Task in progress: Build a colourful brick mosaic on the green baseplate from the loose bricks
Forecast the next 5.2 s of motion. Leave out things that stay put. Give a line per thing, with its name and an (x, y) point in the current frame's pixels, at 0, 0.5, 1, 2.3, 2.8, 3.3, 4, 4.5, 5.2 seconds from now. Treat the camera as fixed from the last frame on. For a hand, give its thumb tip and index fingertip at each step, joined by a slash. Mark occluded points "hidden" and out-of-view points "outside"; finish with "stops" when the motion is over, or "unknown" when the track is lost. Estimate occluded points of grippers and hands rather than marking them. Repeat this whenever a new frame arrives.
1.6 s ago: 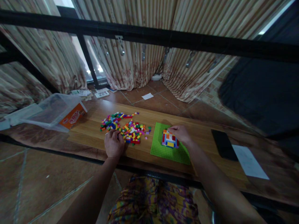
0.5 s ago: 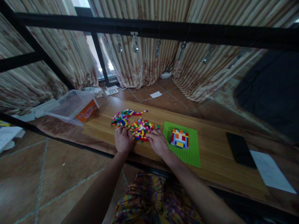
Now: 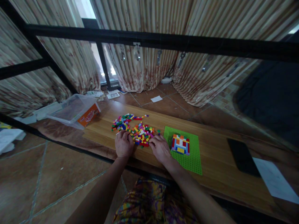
small green brick: (150, 142) (151, 139) (178, 134) (176, 130) (179, 135) stops
right hand: (150, 143)/(148, 144) (152, 140)/(149, 142) (179, 136)/(177, 134) (181, 134)/(172, 130) (182, 133)/(178, 126) (190, 141)/(187, 140) (143, 151)/(141, 151) (154, 139)/(150, 139) (160, 132)/(158, 132)

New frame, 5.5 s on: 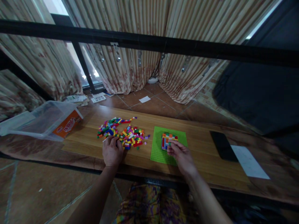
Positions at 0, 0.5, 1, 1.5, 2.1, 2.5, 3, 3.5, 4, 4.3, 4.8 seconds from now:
small dark green brick: (161, 135) (184, 139) (178, 137) (175, 136) (175, 136) stops
right hand: (171, 143)/(168, 142) (186, 142)/(185, 139) (179, 138)/(176, 137) (174, 137)/(174, 136) (175, 137)/(174, 137) (176, 137)/(174, 137) (158, 156)/(155, 157) (145, 146)/(141, 147) (138, 132)/(136, 131) (137, 133)/(136, 131) (137, 135)/(136, 133)

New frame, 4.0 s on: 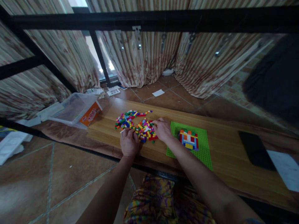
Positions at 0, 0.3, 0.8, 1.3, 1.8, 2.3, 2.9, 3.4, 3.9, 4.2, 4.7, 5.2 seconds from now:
small green brick: hidden hidden (154, 127) (161, 131) (185, 130) (187, 132) hidden hidden (193, 133) stops
right hand: (154, 126)/(151, 124) (152, 126)/(151, 124) (152, 128)/(151, 127) (163, 133)/(158, 132) (188, 132)/(184, 131) (189, 132)/(187, 133) (186, 129)/(185, 130) (186, 129)/(184, 130) (170, 142)/(165, 140) (154, 146)/(151, 145) (144, 143)/(144, 142) (145, 143)/(146, 143)

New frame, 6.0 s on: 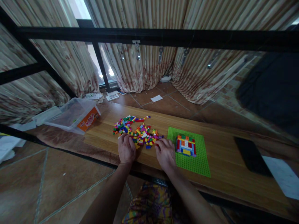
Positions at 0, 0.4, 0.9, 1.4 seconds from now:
right hand: (157, 145)/(154, 144) (163, 148)/(161, 146) (156, 143)/(153, 142) (146, 155)/(142, 154)

